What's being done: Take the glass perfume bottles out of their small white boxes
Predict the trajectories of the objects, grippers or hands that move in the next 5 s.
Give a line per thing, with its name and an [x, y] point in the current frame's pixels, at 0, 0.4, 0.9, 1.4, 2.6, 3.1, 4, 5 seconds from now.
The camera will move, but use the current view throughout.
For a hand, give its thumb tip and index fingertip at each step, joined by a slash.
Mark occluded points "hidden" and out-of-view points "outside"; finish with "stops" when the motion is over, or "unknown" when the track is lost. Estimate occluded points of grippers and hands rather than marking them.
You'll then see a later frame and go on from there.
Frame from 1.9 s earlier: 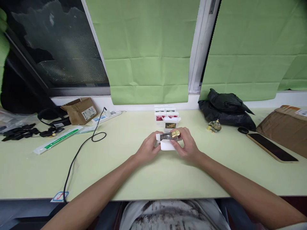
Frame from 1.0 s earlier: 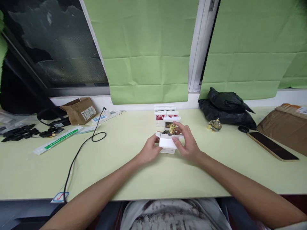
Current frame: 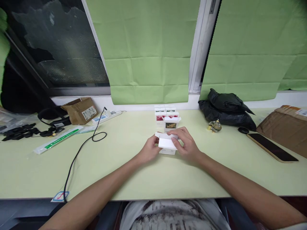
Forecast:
left hand: [168, 145]/[168, 139] [164, 144]/[166, 137] [161, 141]/[160, 133] [160, 140]/[161, 137] [160, 140]/[161, 136] [161, 140]/[161, 136] [167, 143]/[160, 132] [170, 152]/[171, 137]
right hand: [174, 139]/[168, 135] [176, 137]/[171, 132] [175, 136]/[169, 136] [175, 136]/[169, 136] [184, 128]/[182, 129] [178, 135]/[172, 135] [174, 137]/[170, 133] [177, 135]/[175, 135]

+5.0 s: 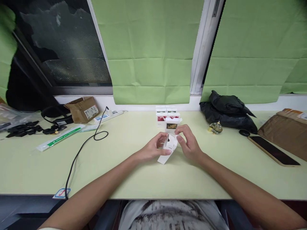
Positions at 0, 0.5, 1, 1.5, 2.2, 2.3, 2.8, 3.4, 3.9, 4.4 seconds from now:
small white box with yellow picture: [167, 148] [166, 141] [167, 144] [166, 145] [167, 146] [167, 146] [165, 144] [165, 146] [164, 145] [164, 143]
left hand: [171, 152]/[172, 138] [172, 149]/[169, 131] [171, 150]/[170, 133] [170, 149]/[170, 133] [171, 153]/[170, 139] [170, 152]/[169, 139] [172, 153]/[168, 139] [172, 155]/[170, 138] [172, 155]/[170, 137] [173, 154]/[170, 136]
right hand: [179, 136]/[176, 136] [175, 136]/[173, 131] [175, 136]/[172, 133] [178, 134]/[171, 138] [172, 137]/[173, 133] [172, 136]/[175, 133] [170, 139]/[173, 137] [170, 141]/[172, 138] [169, 140]/[172, 140] [168, 143]/[172, 139]

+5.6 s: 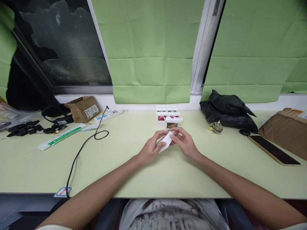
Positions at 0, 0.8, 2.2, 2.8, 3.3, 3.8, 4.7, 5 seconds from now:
small white box with yellow picture: [166, 141] [164, 141] [152, 125] [151, 123] stops
small white box with yellow picture: [172, 124] [172, 124] [172, 126] [164, 135] [163, 135] [164, 135] [159, 131] [159, 130]
round glass perfume bottle: [216, 127] [216, 127] [216, 127] [216, 127] [216, 127] [209, 127] [200, 126] [192, 128]
gold bottle cap: [211, 129] [211, 129] [211, 129] [211, 129] [211, 129] [206, 130] [200, 131] [195, 134]
left hand: [166, 142]/[168, 133] [164, 140]/[162, 132] [150, 129]/[147, 121] [162, 136]/[158, 125] [159, 134]/[158, 129] [161, 137]/[156, 125] [156, 132]/[146, 121] [165, 146]/[165, 140]
right hand: [172, 136]/[170, 131] [172, 138]/[168, 131] [177, 131]/[180, 121] [171, 137]/[170, 134] [182, 132]/[177, 127] [214, 121]/[214, 116] [203, 122]/[202, 118] [193, 125]/[191, 120]

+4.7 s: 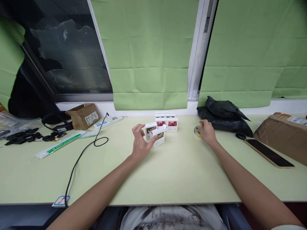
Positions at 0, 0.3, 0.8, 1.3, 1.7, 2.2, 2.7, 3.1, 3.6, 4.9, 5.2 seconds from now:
round glass perfume bottle: [198, 131] [190, 133] [172, 145] [169, 150] stops
gold bottle cap: [198, 136] [193, 139] stops
tiny gold spray nozzle: hidden [210, 137] [210, 137] [210, 137] [200, 139] [185, 141] [168, 143] stops
left hand: [155, 137]/[145, 127] [164, 152]/[163, 146] [166, 152]/[165, 145] [169, 154]/[164, 152] stops
right hand: [200, 127]/[199, 123] [191, 130]/[188, 125] [175, 142]/[171, 137] [173, 142]/[171, 137] [210, 132]/[212, 131] [195, 131]/[195, 131] [171, 143]/[168, 143] [172, 144]/[169, 145] stops

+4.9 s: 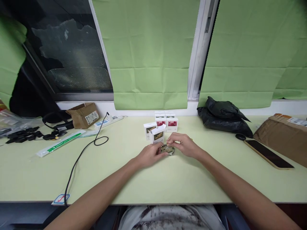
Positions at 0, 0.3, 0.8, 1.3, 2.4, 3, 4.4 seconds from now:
right hand: [169, 143]/[170, 147] [170, 143]/[170, 146] [169, 144]/[171, 146] [169, 146]/[167, 141] [170, 144]/[169, 143] [172, 143]/[172, 138] [194, 127]/[196, 124]

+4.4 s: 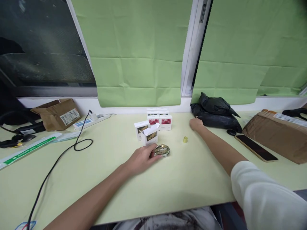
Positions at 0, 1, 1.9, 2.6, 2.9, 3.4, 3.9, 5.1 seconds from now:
left hand: [161, 155]/[156, 155] [161, 156]/[155, 156] [162, 154]/[161, 149] stops
right hand: [188, 125]/[189, 121] [171, 139]/[166, 139] [167, 146]/[162, 145] [166, 147]/[162, 146] [167, 146]/[163, 147] [166, 145]/[163, 148] [165, 146]/[163, 149] [166, 146]/[161, 145]

